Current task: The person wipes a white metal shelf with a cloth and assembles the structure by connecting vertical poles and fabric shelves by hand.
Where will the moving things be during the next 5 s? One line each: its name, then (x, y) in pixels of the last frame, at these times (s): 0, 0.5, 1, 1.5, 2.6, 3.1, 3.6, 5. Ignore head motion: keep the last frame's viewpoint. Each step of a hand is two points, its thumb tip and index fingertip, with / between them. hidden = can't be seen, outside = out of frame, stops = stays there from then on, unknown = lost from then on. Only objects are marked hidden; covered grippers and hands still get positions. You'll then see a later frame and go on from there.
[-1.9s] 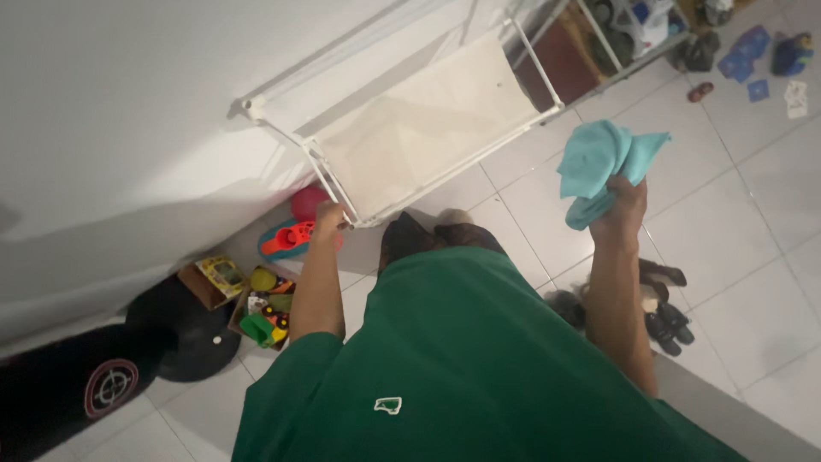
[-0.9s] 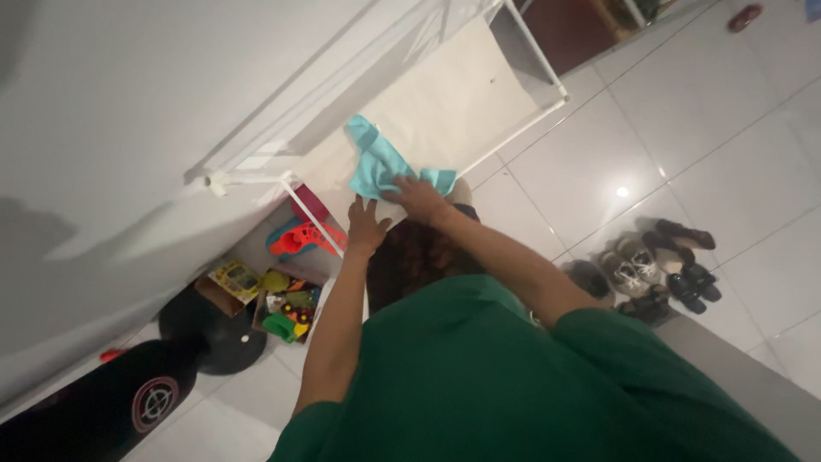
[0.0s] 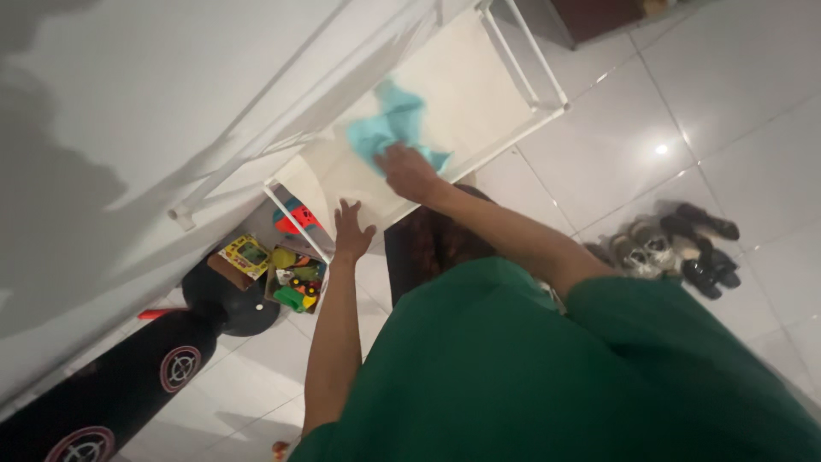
turquoise cleaning cloth: (393, 126) (536, 46) (349, 158) (556, 97) (543, 196) (501, 240) (422, 217) outside
white tube rack with fabric shelves: (417, 126) (427, 137) (442, 139) (418, 164) (445, 175) (438, 164) (408, 141) (313, 85)
left hand: (375, 228)/(357, 202) (387, 229)/(372, 204) (408, 244)/(397, 215) (337, 237)/(317, 225) (358, 257)/(340, 240) (338, 200)/(309, 186) (237, 98)/(230, 91) outside
right hand: (390, 174)/(377, 154) (513, 51)/(519, 30) (360, 189)/(352, 180) (557, 110)/(562, 96) (534, 171)/(545, 162) (529, 230)/(515, 217) (431, 202)/(435, 194) outside

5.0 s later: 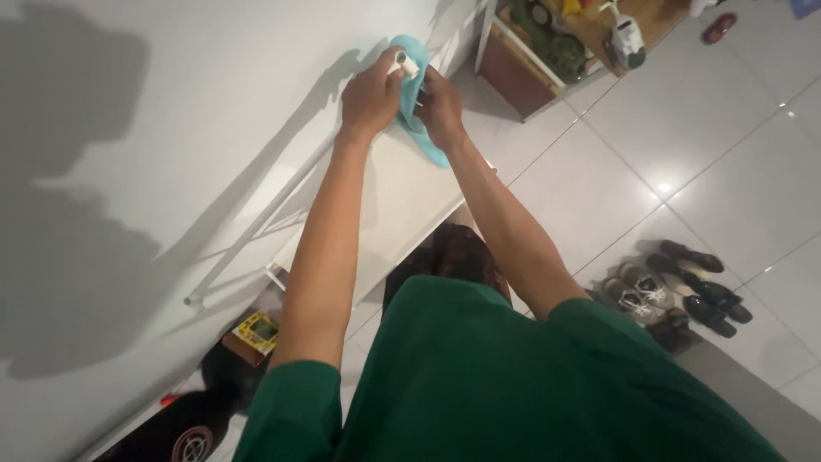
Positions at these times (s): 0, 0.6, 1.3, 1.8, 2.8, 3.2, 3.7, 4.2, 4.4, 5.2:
turquoise cleaning cloth: (413, 96) (473, 106) (446, 103) (453, 99) (500, 141) (569, 180) (616, 212) (618, 249) (628, 247) (597, 293)
white tube rack with fabric shelves: (391, 199) (400, 158) (399, 174) (401, 182) (406, 196) (396, 194) (420, 167) (433, 131) (429, 126) (432, 114)
left hand: (397, 73)/(398, 52) (477, 39)/(484, 11) (451, 43)/(459, 13) (454, 58)/(463, 30) (440, 100)/(436, 69) (347, 228)/(341, 240) (374, 249)/(355, 259) (358, 216)/(355, 217) (367, 201)/(366, 199) (460, 150)/(451, 146)
right hand: (431, 84)/(415, 71) (481, 70)/(485, 64) (466, 77)/(460, 53) (460, 62)/(457, 52) (532, 136)/(513, 126) (616, 173)/(580, 154) (659, 210)/(640, 189) (666, 255)/(644, 233) (678, 256)/(655, 232) (647, 300)/(626, 277)

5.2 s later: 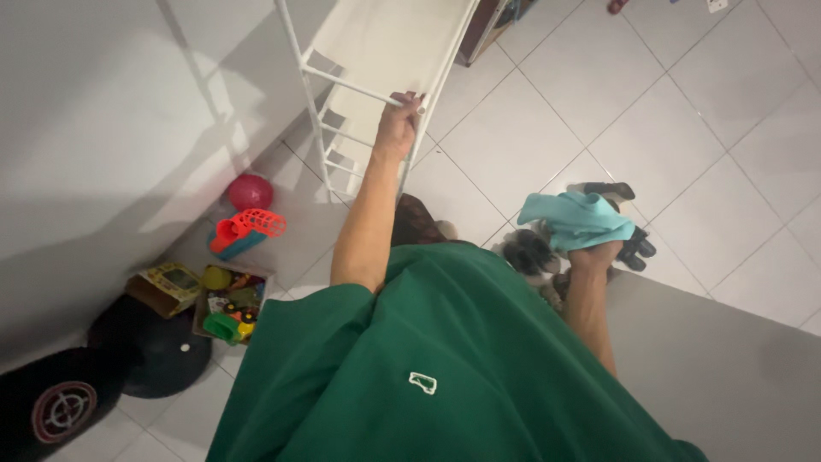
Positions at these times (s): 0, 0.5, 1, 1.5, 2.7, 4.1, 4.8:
turquoise cleaning cloth: (577, 219) (571, 226) (531, 243) (529, 206) (743, 289) hidden hidden
white tube rack with fabric shelves: (378, 71) (377, 87) (335, 135) (319, 137) (691, 133) outside outside
left hand: (417, 104)/(406, 101) (380, 138)/(370, 136) (330, 211)/(321, 209) (297, 228)/(285, 217) (563, 180)/(566, 174) outside outside
right hand: (624, 216)/(603, 198) (618, 222)/(593, 208) (563, 224)/(534, 221) (553, 195)/(543, 190) (768, 309)/(792, 320) (574, 365)/(575, 367) (628, 407)/(608, 404)

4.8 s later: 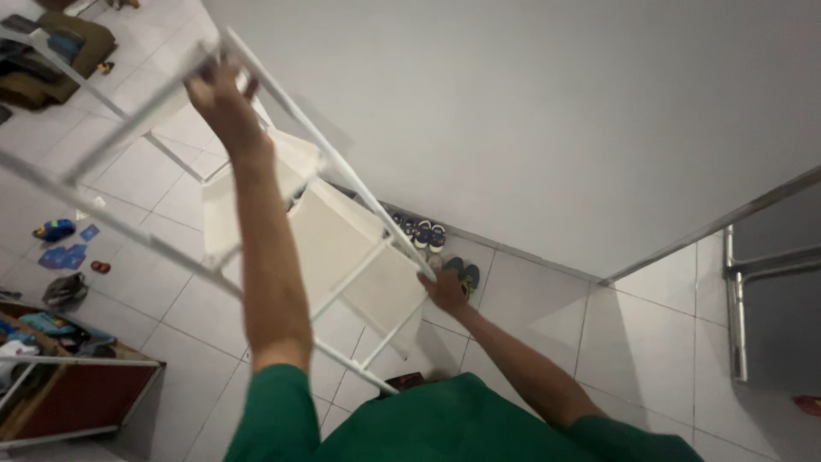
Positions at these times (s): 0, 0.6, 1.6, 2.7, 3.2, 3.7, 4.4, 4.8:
white tube rack with fabric shelves: (295, 231) (235, 226) (299, 275) (308, 279) (294, 267) (269, 289) (302, 283) (311, 280)
left hand: (231, 63)/(204, 46) (228, 318)/(223, 321) (292, 260)/(295, 269) (267, 244)/(265, 252) (224, 272)/(224, 276) (184, 323)/(186, 321) (223, 318)/(220, 325) (254, 225)/(253, 233)
right hand: (417, 274)/(427, 281) (353, 239)/(364, 246) (382, 287)/(386, 297) (386, 270)/(392, 262) (352, 247)/(352, 240) (320, 259)/(316, 258) (329, 285)/(326, 281) (324, 297)/(321, 293)

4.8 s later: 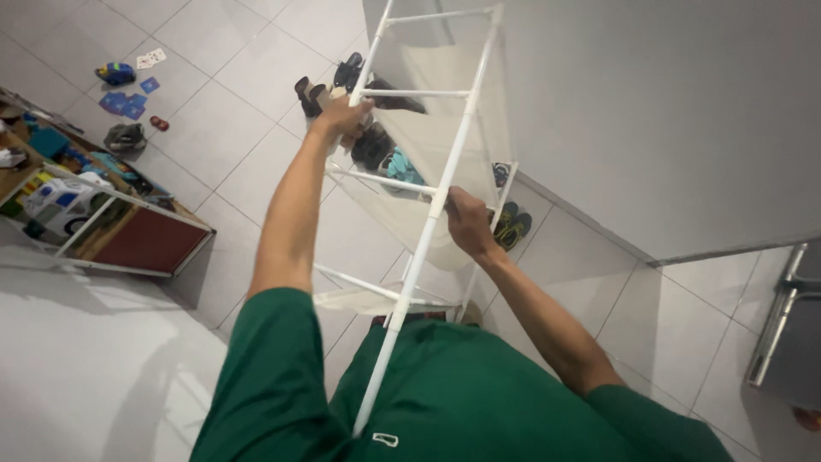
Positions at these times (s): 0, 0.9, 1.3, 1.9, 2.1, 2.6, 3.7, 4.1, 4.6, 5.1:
white tube rack with fabric shelves: (423, 180) (420, 194) (405, 206) (382, 245) (375, 258) (358, 273) (371, 225) (363, 190) (344, 160) (357, 146)
left hand: (372, 103)/(364, 113) (363, 100)/(359, 91) (376, 76)/(368, 65) (361, 165)/(369, 141) (367, 191)/(376, 179) (400, 216)/(413, 213) (399, 193)/(396, 210) (381, 163)/(369, 169) (321, 157)/(318, 157) (312, 151)/(309, 152)
right hand: (444, 201)/(442, 196) (452, 204)/(449, 199) (438, 243)/(431, 237) (384, 359)/(365, 332) (448, 365)/(425, 332) (489, 241)/(484, 201) (415, 234)/(418, 240) (373, 185)/(375, 192) (337, 162)/(334, 144) (335, 160)/(334, 155)

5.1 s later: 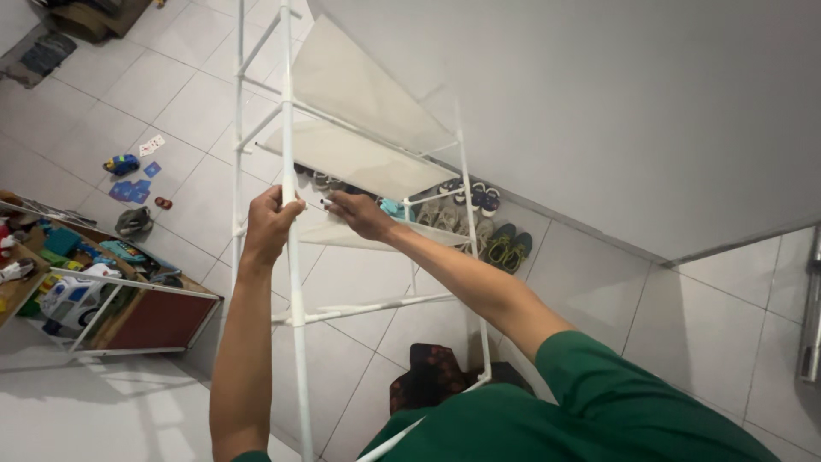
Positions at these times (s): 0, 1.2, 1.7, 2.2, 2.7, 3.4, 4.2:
white tube rack with fabric shelves: (346, 193) (321, 203) (324, 204) (321, 206) (322, 208) (322, 207) (313, 206)
left hand: (302, 205)/(300, 206) (294, 199)/(289, 213) (294, 208)/(293, 213) (289, 212)/(289, 217) (299, 211)/(297, 216) (309, 227)/(298, 236) (303, 213)/(302, 220)
right hand: (327, 209)/(326, 204) (305, 227)/(304, 221) (299, 231)/(304, 228) (300, 233)/(303, 229) (305, 228)/(308, 222) (311, 227)/(314, 225) (308, 227)/(305, 224)

